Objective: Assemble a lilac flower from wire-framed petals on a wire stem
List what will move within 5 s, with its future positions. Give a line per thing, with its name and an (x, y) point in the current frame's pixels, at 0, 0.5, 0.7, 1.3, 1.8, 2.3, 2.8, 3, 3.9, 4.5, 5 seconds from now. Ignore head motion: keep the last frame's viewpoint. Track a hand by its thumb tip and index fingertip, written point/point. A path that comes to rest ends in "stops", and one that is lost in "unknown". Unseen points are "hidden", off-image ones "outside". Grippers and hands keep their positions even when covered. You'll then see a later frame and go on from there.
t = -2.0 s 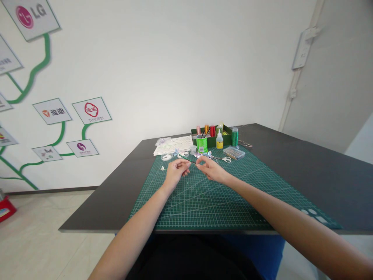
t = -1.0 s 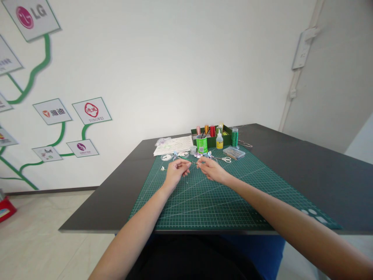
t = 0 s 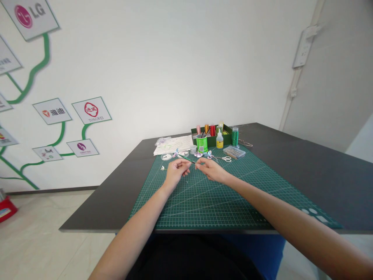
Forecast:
left hand: (191, 164)/(191, 165) (193, 164)/(191, 165) (193, 164)/(192, 166) (193, 164)/(192, 166) (193, 164)/(192, 166) (193, 165)/(192, 166) (193, 165)/(192, 166) (193, 165)/(192, 166) (193, 165)/(192, 166) (193, 165)/(192, 166) (197, 170)/(196, 172)

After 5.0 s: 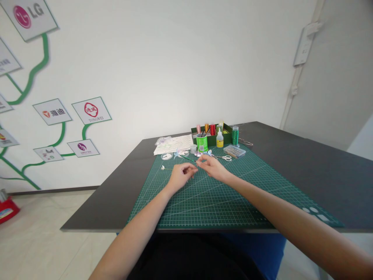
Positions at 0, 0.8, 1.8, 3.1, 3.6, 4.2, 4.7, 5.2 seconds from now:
pale blue flower on a green wire stem: (187, 159) (190, 156) (190, 156) (194, 154) (196, 154) (200, 154) stops
left hand: (198, 170)/(197, 172) (197, 167)/(194, 168) (196, 166)/(193, 168) (194, 165)/(192, 168) (193, 165)/(191, 167) (194, 165)/(192, 166) (193, 162)/(193, 166) (199, 169)/(200, 167)

